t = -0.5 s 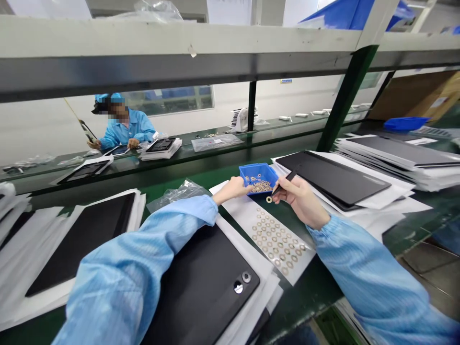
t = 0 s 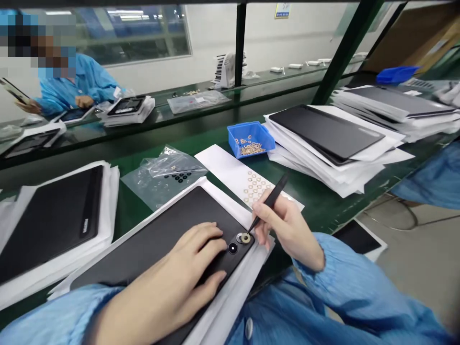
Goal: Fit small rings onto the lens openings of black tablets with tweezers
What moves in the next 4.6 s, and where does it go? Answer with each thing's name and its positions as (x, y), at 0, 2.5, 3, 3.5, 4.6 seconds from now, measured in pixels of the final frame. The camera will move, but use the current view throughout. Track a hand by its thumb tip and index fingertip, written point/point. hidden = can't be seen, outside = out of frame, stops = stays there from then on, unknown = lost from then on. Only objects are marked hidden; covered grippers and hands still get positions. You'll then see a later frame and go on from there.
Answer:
black tweezers: (270, 201) (279, 217) (280, 217) (279, 219) (296, 215)
right hand: (250, 203)/(258, 214) (267, 215)/(259, 221) (268, 216)/(261, 221) (268, 215)/(261, 221) (276, 210)/(274, 216)

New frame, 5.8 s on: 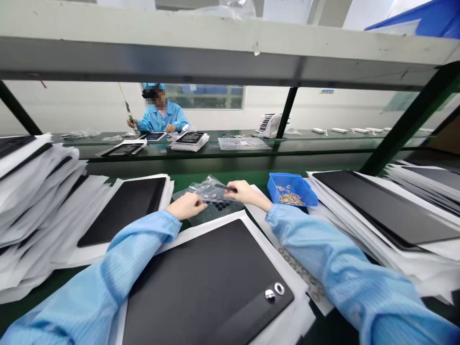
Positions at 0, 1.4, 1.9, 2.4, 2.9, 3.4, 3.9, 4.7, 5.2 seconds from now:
black tweezers: (227, 188) (228, 187) (226, 189) (223, 190) (226, 191) (212, 186) (218, 188) (218, 186) (214, 190)
left hand: (209, 208)/(204, 212) (202, 196)/(207, 194) (207, 199)/(212, 194) (207, 198)/(210, 197) (206, 189)/(208, 191) (207, 189)/(210, 191) (207, 189)/(209, 191) (206, 189)/(209, 190) (202, 188)/(205, 189)
right hand: (226, 196)/(229, 197) (226, 199)/(230, 198) (223, 198)/(226, 200) (221, 200)/(222, 201) (219, 199)/(223, 202) (210, 192)/(215, 196) (209, 196)/(214, 198) (215, 191)/(216, 193) (210, 194)/(212, 197)

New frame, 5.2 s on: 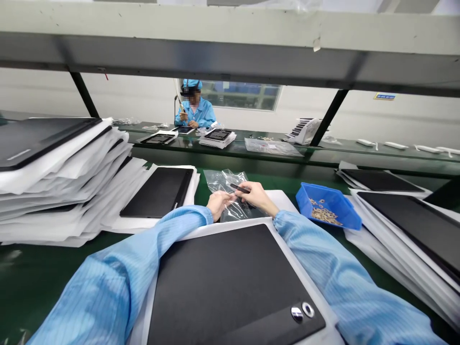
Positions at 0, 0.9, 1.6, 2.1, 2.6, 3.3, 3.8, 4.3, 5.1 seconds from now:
black tweezers: (241, 189) (247, 181) (328, 296) (320, 297) (401, 306) (381, 333) (374, 325) (364, 307) (366, 303)
clear plastic bag of black rings: (229, 193) (234, 196) (235, 202) stops
small black lens ring: hidden (239, 192) (306, 313) (306, 315) (307, 313) (308, 311) (307, 311) (308, 312) (309, 308)
left hand: (229, 185)/(231, 187) (232, 188)/(233, 190) (280, 315)/(291, 303) (282, 310)/(286, 304) (280, 303)/(306, 311) (265, 307)/(298, 316) (269, 309)/(296, 317) (271, 318)/(295, 321) (274, 320)/(303, 316)
right hand: (236, 192)/(237, 196) (241, 191)/(246, 197) (315, 307)/(319, 317) (315, 307)/(328, 321) (365, 278)/(347, 314) (329, 296)/(327, 315) (324, 295)/(323, 311) (320, 292)/(325, 310) (322, 289)/(323, 305)

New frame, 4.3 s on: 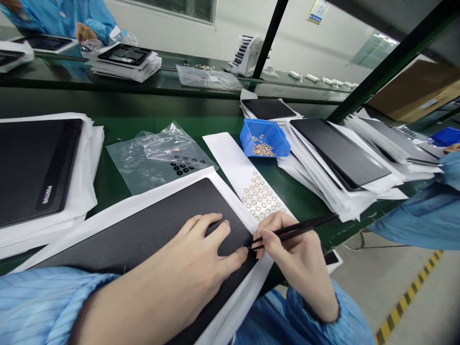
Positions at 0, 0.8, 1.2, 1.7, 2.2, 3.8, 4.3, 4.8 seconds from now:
black tweezers: (293, 230) (297, 228) (297, 229) (298, 227) (188, 143) hidden (235, 104) (322, 51)
black tablet with white foam sheet: (155, 244) (155, 244) (155, 244) (155, 244) (155, 244) (115, 284) outside outside
left hand: (217, 271)/(239, 260) (220, 272)/(245, 255) (219, 274)/(245, 258) (220, 274)/(241, 265) (228, 271)/(247, 263) (125, 159)/(118, 171) unknown
right hand: (259, 230)/(264, 245) (262, 230)/(262, 242) (261, 230)/(262, 244) (265, 233)/(261, 243) (171, 149)/(185, 156) unknown

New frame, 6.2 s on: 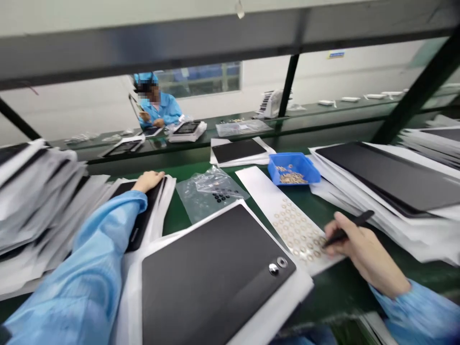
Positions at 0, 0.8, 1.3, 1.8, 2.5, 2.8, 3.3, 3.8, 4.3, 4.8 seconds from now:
black tweezers: (349, 228) (300, 202) (324, 212) (335, 230) (351, 228) (350, 228) (321, 243) (324, 248) (323, 246) (326, 249)
small gold adhesive ring: hidden hidden (291, 227) (304, 249) (315, 242) (315, 241) (285, 261) (282, 259) stops
left hand: (166, 176)/(162, 174) (271, 219)/(270, 227) (272, 219)/(266, 226) unknown
right hand: (330, 210)/(327, 235) (281, 201)/(291, 207) (305, 207)/(305, 217) (326, 226)/(321, 238) (339, 222)/(332, 235) (337, 223)/(330, 235) (308, 236)/(307, 251) (311, 242)/(308, 253) stops

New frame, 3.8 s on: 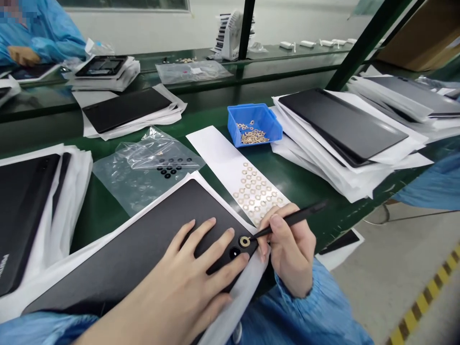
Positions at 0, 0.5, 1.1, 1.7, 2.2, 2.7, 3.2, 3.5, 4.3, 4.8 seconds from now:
black tweezers: (289, 220) (288, 219) (292, 221) (307, 234) (302, 233) (312, 251) (294, 229) (301, 229) (291, 226) (289, 221)
left hand: (238, 289)/(251, 258) (237, 290)/(250, 260) (230, 285)/(250, 258) (236, 270)/(245, 242) (245, 259)/(244, 238) (241, 277)/(234, 242) (239, 280)/(234, 240) (238, 281)/(236, 244) (237, 277)/(236, 243) (236, 275)/(235, 245)
right hand: (275, 215)/(271, 228) (275, 217)/(270, 228) (274, 220)/(270, 228) (282, 229)/(280, 229) (279, 229)/(275, 232) (275, 241)/(277, 246) (267, 226)/(265, 235) (276, 224)/(273, 233) (262, 223)/(263, 235) (260, 218)/(265, 232)

